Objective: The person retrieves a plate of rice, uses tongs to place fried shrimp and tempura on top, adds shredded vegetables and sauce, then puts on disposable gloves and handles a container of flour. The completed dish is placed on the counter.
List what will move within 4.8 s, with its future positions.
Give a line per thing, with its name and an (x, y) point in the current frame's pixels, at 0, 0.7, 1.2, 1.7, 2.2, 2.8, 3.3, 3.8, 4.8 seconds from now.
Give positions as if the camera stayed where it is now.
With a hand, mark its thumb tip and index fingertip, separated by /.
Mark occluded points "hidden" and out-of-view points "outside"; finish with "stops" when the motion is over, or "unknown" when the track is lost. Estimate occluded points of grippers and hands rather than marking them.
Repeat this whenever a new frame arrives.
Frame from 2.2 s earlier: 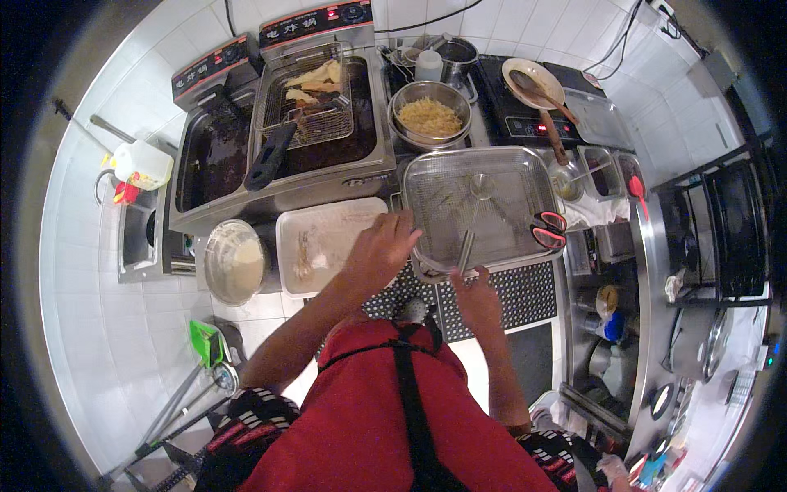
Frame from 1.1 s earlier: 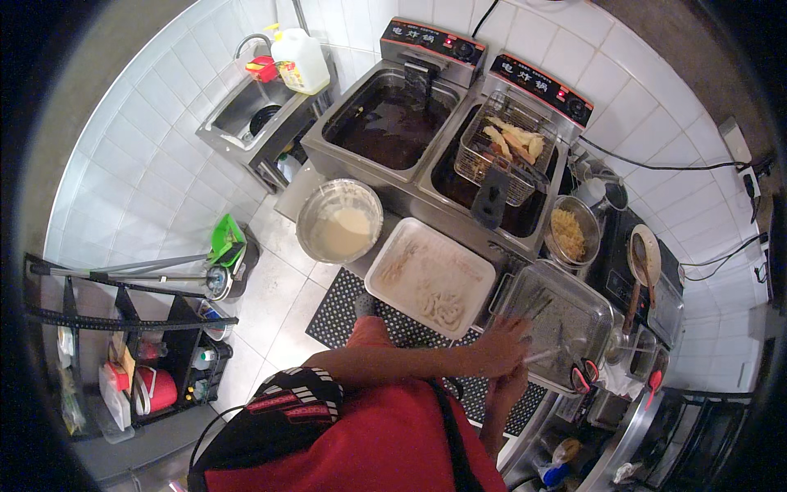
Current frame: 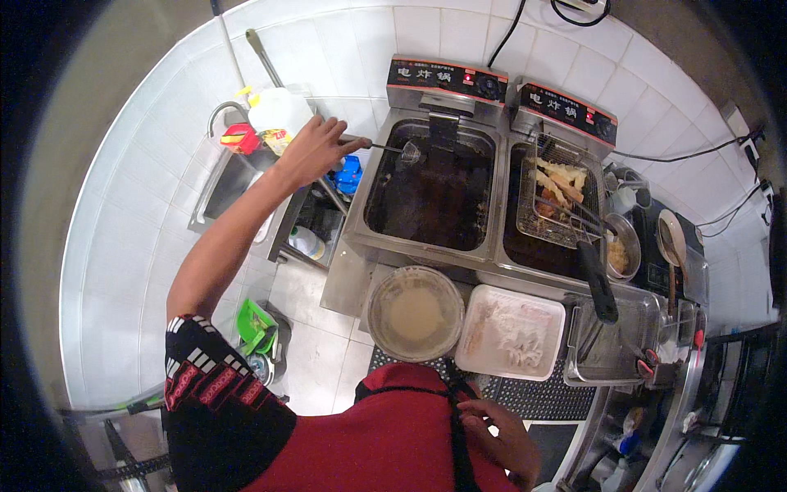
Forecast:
small wire skimmer: (380, 146) (381, 153) (381, 213) (442, 206) (453, 163) (456, 146) (444, 175) (427, 216) (616, 170)
left hand: (334, 149)/(369, 137) (348, 148)/(354, 144) (347, 208)/(344, 204) (429, 193)/(406, 197) (438, 155)/(421, 158) (437, 150)/(433, 144) (420, 170)/(419, 163) (392, 213)/(386, 211) (609, 217)/(589, 200)
right hand: (467, 419)/(464, 406) (482, 401)/(476, 391) (489, 399)/(484, 389) (505, 404)/(502, 394) (511, 403)/(505, 395) (523, 399)/(513, 395) (517, 404)/(508, 397) (500, 406)/(492, 398) (594, 435)/(586, 429)

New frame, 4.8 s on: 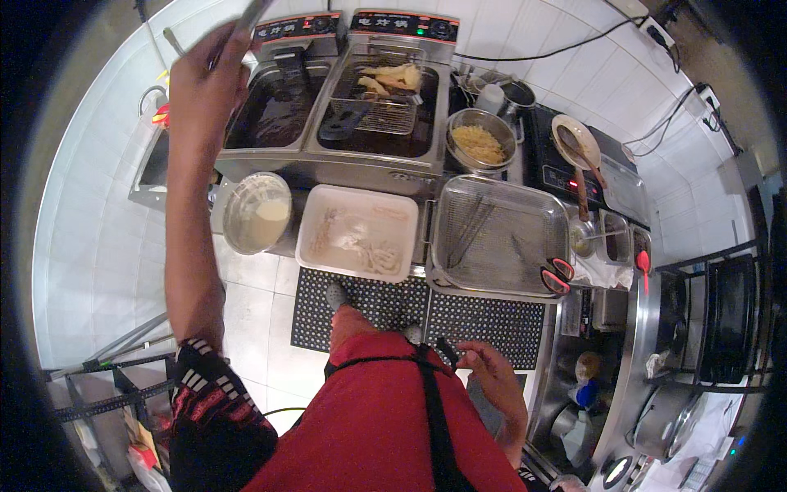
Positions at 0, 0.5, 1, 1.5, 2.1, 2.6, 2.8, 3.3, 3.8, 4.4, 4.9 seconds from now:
small wire skimmer: (252, 15) (465, 150) (471, 234) (501, 245) stops
black bowl of rice: hidden hidden hidden (620, 469) (620, 469) (620, 469) (620, 469) (618, 469) (587, 487) (588, 415) (580, 336)
long metal tongs: (469, 231) (469, 231) hidden hidden hidden hidden hidden hidden hidden (486, 211) (471, 211)
left hand: (240, 40)/(254, 42) (446, 191)/(455, 157) (441, 251)/(456, 233) (422, 364)/(436, 365) (383, 335)/(381, 334) (489, 405)/(480, 406) (577, 448)/(571, 445) (614, 455)/(615, 449) (582, 480)/(586, 468) (488, 246)/(482, 238) (478, 242)/(473, 232)
right hand: (469, 353)/(461, 347) (506, 372)/(497, 365) (490, 380)/(483, 368) (427, 426)/(422, 419) (464, 483)/(475, 480) outside outside outside outside/(582, 482) (598, 442)/(594, 418) (599, 371)/(588, 351)

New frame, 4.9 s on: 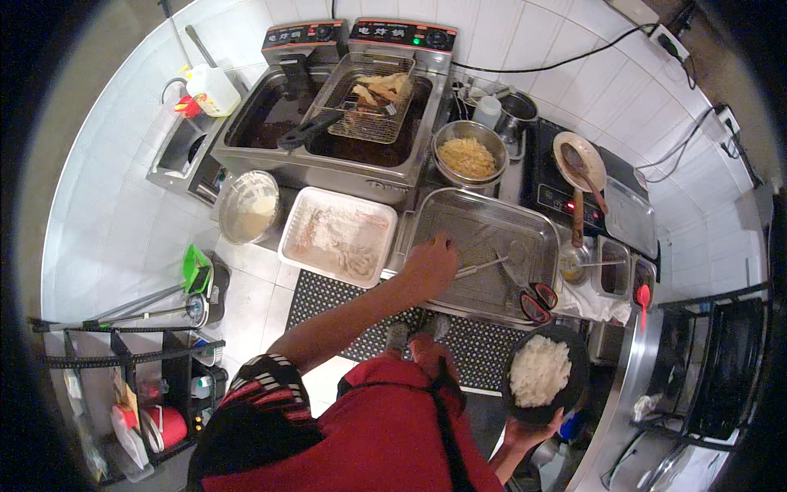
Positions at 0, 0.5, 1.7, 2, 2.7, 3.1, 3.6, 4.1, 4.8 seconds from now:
black bowl of rice: (545, 373) (551, 278) (464, 285) (460, 288) (463, 238) (453, 231) (440, 238) (437, 239) (451, 257)
long metal tongs: (441, 234) (312, 58) (364, 67) (374, 79) (345, 112) (370, 144) (373, 164) (373, 153) (358, 71)
large golden tempura piece: (386, 84) (386, 84) (386, 84) (386, 83) (427, 141) (462, 182) (455, 203) (463, 224) (481, 247)
left hand: (445, 265)/(442, 254) (278, 90)/(286, 62) (350, 61)/(344, 57) (363, 75)/(359, 74) (282, 107)/(298, 94) (318, 136)/(334, 128) (326, 151)/(339, 142) (326, 154)/(350, 126) (345, 67)/(336, 68)
right hand: (563, 411)/(556, 387) (589, 315)/(569, 290) (495, 345)/(494, 311) (492, 344)/(491, 315) (524, 298)/(511, 263) (535, 280)/(511, 242) (528, 274)/(494, 240) (529, 272)/(497, 242) (525, 300)/(505, 270)

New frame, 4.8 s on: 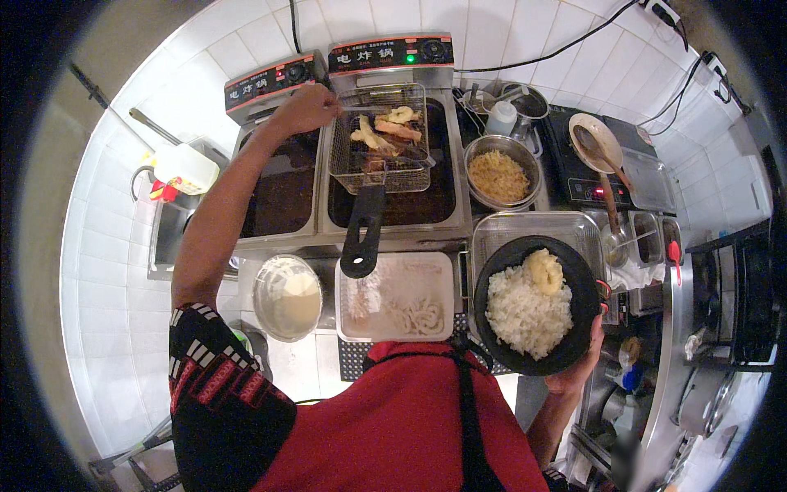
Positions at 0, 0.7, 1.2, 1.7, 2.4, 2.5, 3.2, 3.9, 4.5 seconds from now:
black bowl of rice: (536, 305) (532, 305) (528, 304) (526, 316) (526, 284) (528, 282) (515, 289) (525, 287) (533, 284)
long metal tongs: (355, 109) (375, 112) (353, 95) (450, 263) (456, 171) (452, 182) (486, 201) (513, 240) (517, 256)
large golden tempura piece: (544, 272) (538, 271) (534, 267) (525, 273) (547, 249) (552, 248) (544, 303) (554, 296) (565, 290)
curled golden tempura piece: (401, 114) (411, 116) (439, 102) (560, 307) (525, 241) (530, 236) (547, 279) (558, 272) (591, 276)
left hand: (340, 110)/(328, 112) (360, 111)/(347, 113) (302, 104)/(309, 94) (382, 250)/(413, 231) (362, 244)/(375, 213) (369, 260)/(377, 235) (475, 253)/(473, 226) (468, 271)/(474, 230) (458, 257)/(501, 232)
right hand: (601, 318)/(576, 293) (598, 319)/(570, 294) (599, 313)/(571, 288) (608, 296)/(579, 278) (576, 326)/(555, 285) (567, 332)/(552, 285) (571, 331)/(535, 296) (545, 336)/(531, 299) (563, 333)/(545, 293)

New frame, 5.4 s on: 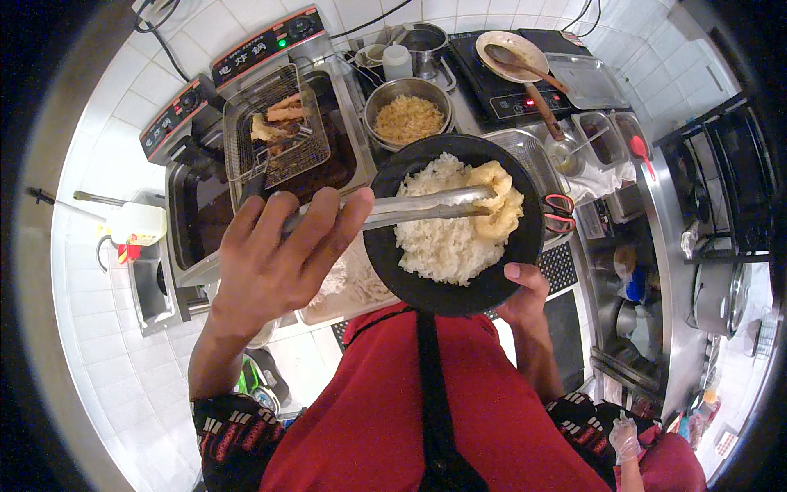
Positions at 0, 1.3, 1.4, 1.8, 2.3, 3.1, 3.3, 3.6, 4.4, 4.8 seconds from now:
black bowl of rice: (453, 225) (489, 215) (488, 214) (473, 211) (457, 206) (433, 270) (432, 274) (444, 276) (456, 233) (468, 221)
long metal tongs: (396, 210) (260, 100) (267, 104) (212, 102) (226, 129) (425, 160) (428, 160) (389, 97) (332, 176) (435, 236)
large golden tempura piece: (499, 218) (524, 211) (523, 210) (512, 205) (501, 192) (465, 233) (467, 238) (480, 239) (481, 191) (494, 172)
curled golden tempura piece: (491, 184) (515, 186) (515, 185) (502, 178) (485, 164) (433, 216) (433, 221) (448, 222) (448, 180) (462, 164)
orange tempura stick: (287, 114) (287, 114) (284, 114) (250, 96) (348, 136) (497, 261) (506, 268) (517, 242) (519, 187) (533, 183)
left hand: (322, 229)/(359, 192) (231, 106)/(238, 94) (236, 108)/(246, 95) (172, 128)/(184, 105) (151, 184)/(166, 137) (363, 163)/(382, 133) (369, 173)/(386, 140) (322, 130)/(321, 76) (379, 243)/(367, 211) (395, 293)/(382, 246)
right hand: (511, 270)/(481, 228) (536, 256)/(521, 219) (534, 256)/(520, 218) (525, 253)/(506, 211) (522, 241)/(494, 200) (525, 247)/(476, 224) (524, 261)/(473, 234) (539, 276)/(484, 245) (515, 284)/(484, 230) (509, 286)/(495, 224)

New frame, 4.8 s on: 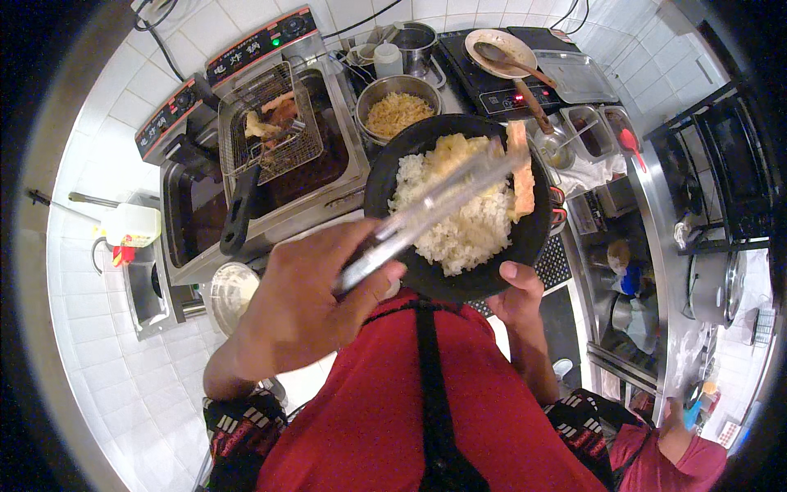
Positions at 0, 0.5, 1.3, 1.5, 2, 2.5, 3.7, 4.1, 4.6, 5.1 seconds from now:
black bowl of rice: (457, 207) (454, 207) (445, 205) (440, 203) (462, 198) (482, 204) (452, 202) (464, 204) (495, 206) (499, 205)
long metal tongs: (424, 215) (446, 225) (419, 211) (396, 209) (230, 102) (250, 107) (444, 263) (346, 193) (223, 130) (207, 131)
large golden tempura piece: (482, 157) (477, 165) (457, 159) (454, 156) (478, 165) (501, 175) (476, 165) (488, 167) (515, 176) (517, 174)
curled golden tempura piece: (450, 151) (446, 157) (426, 154) (423, 154) (453, 158) (476, 165) (447, 154) (461, 156) (492, 166) (494, 165)
orange tempura stick: (521, 170) (513, 168) (485, 171) (480, 166) (513, 176) (535, 190) (520, 191) (531, 202) (556, 213) (559, 212)
orange tempura stick: (278, 101) (278, 101) (278, 101) (278, 101) (278, 101) (278, 101) (509, 181) (513, 181) (543, 193) (546, 191)
left hand: (385, 272)/(372, 226) (417, 267)/(403, 237) (372, 253)/(359, 225) (350, 256)/(341, 214) (223, 119)/(209, 117) (225, 116)/(224, 114) (418, 302)/(396, 264) (303, 237)/(291, 174) (206, 146)/(204, 130) (180, 138)/(195, 115)
right hand: (501, 268)/(485, 210) (493, 267)/(482, 212) (490, 259)/(469, 208) (488, 254)/(464, 202) (509, 246)/(493, 202) (524, 258)/(512, 217) (486, 275)/(481, 207) (499, 266)/(495, 216) (535, 268)/(523, 221) (537, 263)/(528, 223)

